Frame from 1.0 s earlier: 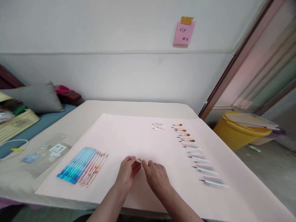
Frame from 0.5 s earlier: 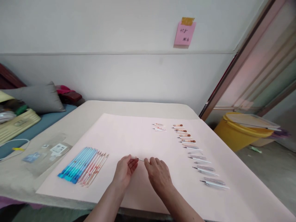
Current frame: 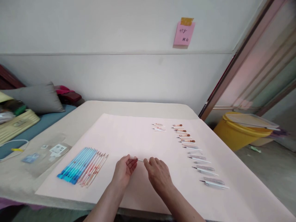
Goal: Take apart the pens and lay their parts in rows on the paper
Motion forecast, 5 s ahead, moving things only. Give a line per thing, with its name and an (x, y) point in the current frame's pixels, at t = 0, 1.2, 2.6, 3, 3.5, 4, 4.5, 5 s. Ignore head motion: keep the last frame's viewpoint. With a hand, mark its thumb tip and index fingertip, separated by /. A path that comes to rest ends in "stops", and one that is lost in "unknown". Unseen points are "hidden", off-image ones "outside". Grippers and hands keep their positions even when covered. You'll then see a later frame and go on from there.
pink patterned pen: (140, 160) (142, 162) (144, 165) (141, 161) (155, 147) (161, 134) stops
left hand: (131, 155)/(131, 156) (144, 162)/(143, 163) (146, 163)/(145, 164) (142, 159)/(141, 163) (140, 156)/(139, 158) (138, 152)/(138, 154) (139, 153)/(139, 155) (137, 156)/(137, 157)
right hand: (150, 166)/(145, 161) (147, 163)/(145, 164) (146, 164)/(145, 162) (142, 162)/(139, 160) (157, 149)/(154, 144) (164, 135)/(161, 133) (165, 134)/(163, 131) (145, 168)/(141, 167)

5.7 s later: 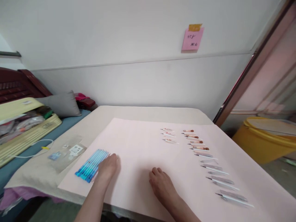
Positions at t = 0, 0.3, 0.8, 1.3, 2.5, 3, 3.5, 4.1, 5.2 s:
pink patterned pen: (115, 171) (117, 171) (149, 171) (148, 166) (148, 166) (147, 165) (147, 165) (147, 167) (143, 162)
left hand: (115, 160)/(117, 161) (121, 166)/(122, 165) (147, 162)/(147, 162) (145, 158)/(147, 157) (144, 158)/(144, 156) (145, 158)/(144, 157) (147, 161)/(145, 156) (145, 159)/(147, 161) (134, 152)/(132, 154)
right hand: (155, 178)/(151, 180) (155, 179)/(151, 180) (151, 166)/(148, 174) (149, 168)/(148, 177) (150, 170)/(149, 177) (150, 171)/(150, 177) (150, 170)/(149, 178) (149, 170)/(146, 171) (153, 171)/(148, 168)

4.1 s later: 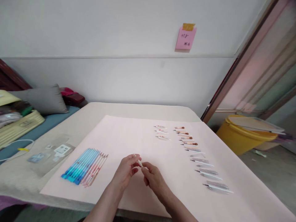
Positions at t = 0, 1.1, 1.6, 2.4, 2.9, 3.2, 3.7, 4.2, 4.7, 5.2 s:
pink patterned pen: (141, 164) (137, 159) (139, 159) (143, 165) (137, 159) (150, 172) (151, 174) (140, 163) (140, 163) (145, 157)
left hand: (139, 156)/(141, 158) (127, 150)/(126, 152) (133, 154)/(134, 156) (144, 165)/(143, 165) (138, 160)/(137, 160) (153, 169)/(152, 170) (153, 168)/(153, 169) (141, 160)/(140, 160) (142, 161)/(140, 161) (144, 160)/(144, 159)
right hand: (143, 167)/(139, 168) (147, 167)/(142, 165) (148, 165)/(143, 163) (146, 166)/(143, 168) (150, 162)/(148, 164) (149, 164)/(147, 165) (147, 164)/(146, 170) (144, 166)/(143, 162) (143, 165)/(142, 161) (150, 160)/(148, 156)

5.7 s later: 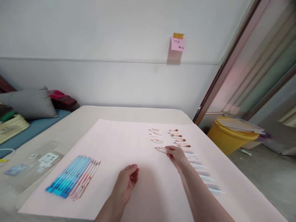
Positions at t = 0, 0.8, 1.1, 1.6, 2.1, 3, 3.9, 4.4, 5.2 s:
pink patterned pen: (89, 180) (89, 180) (89, 180) (89, 180) (89, 180) (139, 177) (135, 172) stops
left hand: (138, 166)/(136, 166) (138, 167)/(136, 166) (137, 167)/(136, 166) (106, 167)/(106, 165) (105, 171)/(105, 170) (136, 166)/(137, 163) (133, 161)/(132, 163) (133, 163)/(131, 158) (134, 164)/(132, 159)
right hand: (166, 150)/(165, 148) (165, 148)/(164, 144) (163, 152)/(161, 149) (143, 178)/(139, 180) (145, 177)/(143, 180) (139, 173)/(135, 181) (139, 176)/(140, 181) stops

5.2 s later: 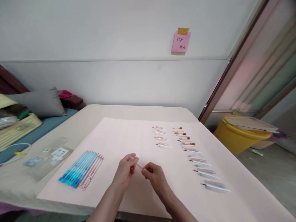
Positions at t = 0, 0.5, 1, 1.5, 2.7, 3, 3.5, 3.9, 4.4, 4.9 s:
pink patterned pen: (139, 165) (139, 164) (139, 164) (137, 164) (140, 158) (139, 161) (135, 160) (147, 168) (149, 172) (147, 171)
left hand: (138, 159)/(136, 155) (137, 157)/(135, 155) (138, 159)/(136, 156) (132, 154)/(131, 157) (128, 153)/(127, 156) (139, 158)/(139, 161) (135, 157)/(133, 158) (143, 163)/(142, 164) (151, 170)/(151, 172) (148, 166)/(148, 168)
right hand: (144, 171)/(144, 173) (144, 170)/(144, 173) (144, 170)/(144, 172) (144, 168)/(139, 165) (153, 163)/(150, 165) (150, 165)/(147, 168) (147, 169)/(142, 167) (150, 163)/(148, 160) (146, 166)/(145, 167) (147, 166)/(147, 166)

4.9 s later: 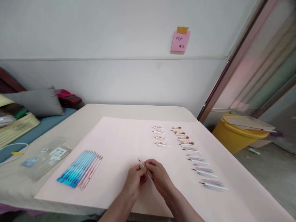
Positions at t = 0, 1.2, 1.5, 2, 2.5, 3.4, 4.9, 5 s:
pink patterned pen: (146, 170) (153, 152) (165, 153) (163, 151) stops
pink patterned pen: (92, 173) (92, 173) (92, 173) (92, 173) (92, 173) (92, 173) (139, 163) (139, 163)
left hand: (147, 166)/(147, 168) (137, 159)/(137, 161) (138, 160)/(138, 161) (139, 161)/(138, 162) (140, 161)/(138, 162) (137, 158)/(137, 159) (138, 159)/(139, 156) (138, 159)/(137, 160)
right hand: (146, 165)/(146, 165) (157, 156)/(157, 152) (170, 154)/(169, 152) (169, 153)/(166, 149) (172, 153)/(167, 148) (146, 172)/(141, 171) (140, 163)/(139, 173) (139, 164)/(139, 173)

